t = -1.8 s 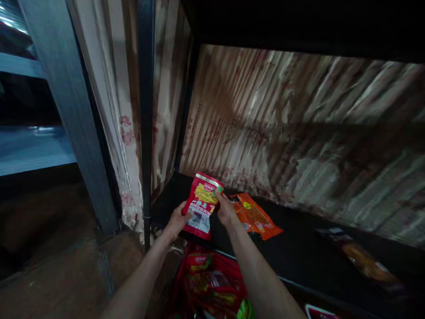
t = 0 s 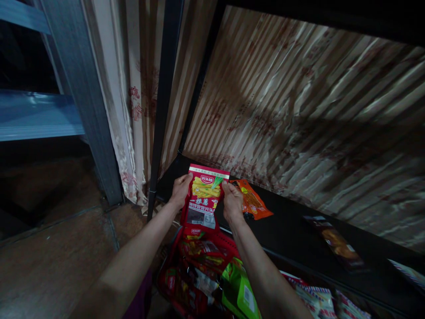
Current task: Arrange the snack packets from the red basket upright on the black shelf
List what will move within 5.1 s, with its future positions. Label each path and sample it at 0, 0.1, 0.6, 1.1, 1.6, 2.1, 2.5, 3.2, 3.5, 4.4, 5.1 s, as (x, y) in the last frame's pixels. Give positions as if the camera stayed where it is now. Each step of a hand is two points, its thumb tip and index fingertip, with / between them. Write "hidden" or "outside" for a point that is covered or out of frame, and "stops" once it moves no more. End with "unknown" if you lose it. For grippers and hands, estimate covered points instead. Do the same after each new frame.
red snack packet with yellow sticks pictured: (205, 197) (206, 199) (205, 194) (202, 193) (210, 195) (209, 188) (213, 185) (216, 185) (216, 183) (219, 186) (203, 204)
left hand: (194, 173)/(194, 180) (195, 175)/(196, 179) (195, 177)/(197, 184) (192, 177)/(193, 183) (200, 181)/(200, 184) (198, 184)/(199, 184) (204, 188)/(203, 181) (207, 201)/(205, 179) (208, 201)/(205, 177) (201, 186)/(201, 181) (194, 179)/(193, 181)
right hand: (222, 181)/(220, 185) (224, 181)/(221, 185) (223, 177)/(221, 181) (216, 194)/(216, 194) (222, 193)/(224, 195) (221, 200)/(220, 198) (223, 202)/(225, 199) (227, 202)/(231, 196) (223, 200)/(221, 186) (220, 194)/(220, 192) (213, 216)/(212, 214)

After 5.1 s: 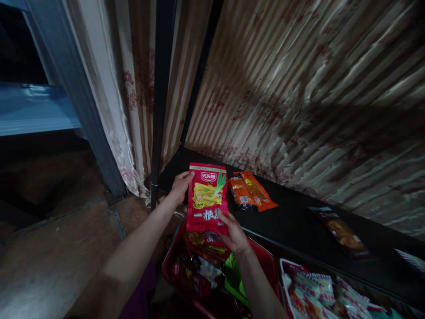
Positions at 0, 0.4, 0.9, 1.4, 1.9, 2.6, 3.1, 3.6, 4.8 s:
red snack packet with yellow sticks pictured: (207, 198) (210, 196) (211, 201) (216, 193) (214, 185) (210, 173) (214, 175) (215, 174) (205, 156)
left hand: (197, 172)/(196, 175) (201, 179)/(202, 179) (205, 185)/(207, 187) (205, 192)/(205, 193) (202, 184)/(204, 187) (202, 179)/(202, 178) (205, 178)/(205, 179) (207, 176)/(205, 177) (192, 159)/(192, 156)
right hand: (217, 211)/(216, 208) (217, 210)/(216, 207) (236, 184)/(234, 184) (241, 177)/(243, 181) (226, 191)/(230, 192) (218, 198)/(221, 198) (215, 197)/(220, 200) (224, 195)/(228, 197) (209, 172)/(213, 172)

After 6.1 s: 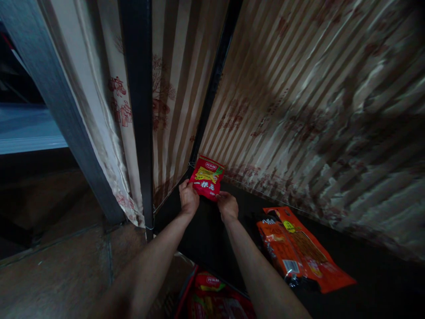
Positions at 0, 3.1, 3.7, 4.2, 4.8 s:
red snack packet with yellow sticks pictured: (216, 308) (216, 308) outside outside outside
left hand: (191, 189)/(194, 182) outside outside outside outside
right hand: (217, 196)/(217, 194) outside outside outside outside

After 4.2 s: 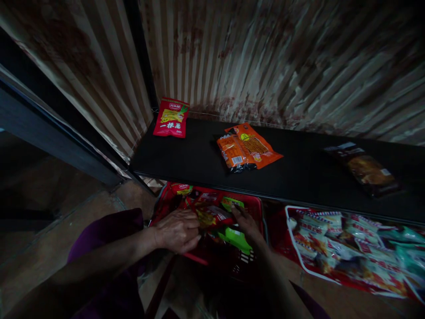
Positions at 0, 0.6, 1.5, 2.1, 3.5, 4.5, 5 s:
red snack packet with yellow sticks pictured: (209, 218) (224, 223) (214, 164) (218, 196) (209, 192) (212, 160) (213, 160)
left hand: (200, 238)/(193, 239) (196, 234)/(200, 233) (198, 159)/(202, 156) (206, 175)/(214, 181) (191, 155)/(195, 162) (197, 164)/(203, 166) (197, 165)/(205, 167)
right hand: (231, 207)/(229, 206) (242, 230)/(237, 224) (222, 193)/(224, 184) (246, 172)/(237, 173) (228, 197)/(219, 198) (237, 192)/(234, 194) (241, 188)/(239, 187)

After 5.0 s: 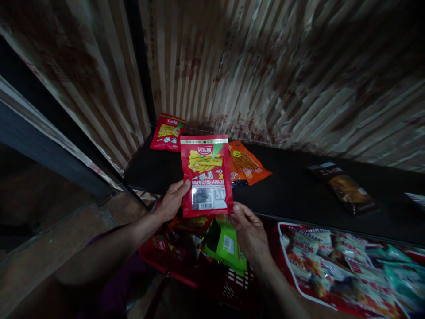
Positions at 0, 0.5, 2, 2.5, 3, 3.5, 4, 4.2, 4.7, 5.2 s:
red snack packet with yellow sticks pictured: (207, 175) (208, 177) (207, 179) (219, 214) (224, 222) (212, 189) (199, 184) (195, 185) (217, 172) (217, 177)
left hand: (191, 181)/(198, 183) (194, 183)/(201, 186) (214, 217)/(216, 189) (208, 217)/(216, 214) (210, 220)/(216, 222) (192, 185)/(204, 189) (184, 170)/(190, 170) (178, 164)/(185, 167) (199, 193)/(202, 187) (202, 193)/(197, 194)
right hand: (233, 206)/(231, 204) (235, 204)/(231, 201) (210, 228)/(216, 209) (257, 200)/(251, 190) (258, 198)/(254, 197) (239, 206)/(231, 198) (219, 212)/(219, 207) (218, 212)/(217, 207) (230, 204)/(232, 201) (232, 204)/(232, 200)

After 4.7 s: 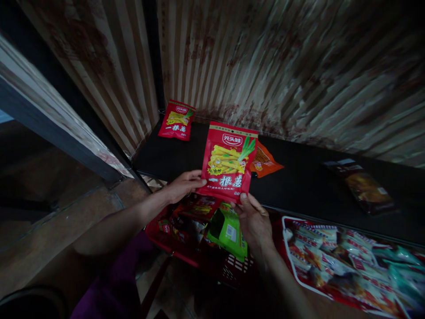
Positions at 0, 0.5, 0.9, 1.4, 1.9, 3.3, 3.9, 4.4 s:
red snack packet with yellow sticks pictured: (228, 162) (227, 167) (225, 163) (210, 166) (199, 158) (172, 125) stops
left hand: (209, 181)/(212, 176) (211, 182)/(206, 183) (206, 177)/(201, 180) (195, 163)/(195, 169) (184, 152)/(185, 158) (161, 144)/(164, 137) (165, 146)/(167, 137) (167, 147)/(169, 137)
right hand: (240, 194)/(241, 192) (242, 194)/(241, 191) (240, 193)/(239, 189) (228, 193)/(227, 186) (213, 181)/(212, 178) unknown

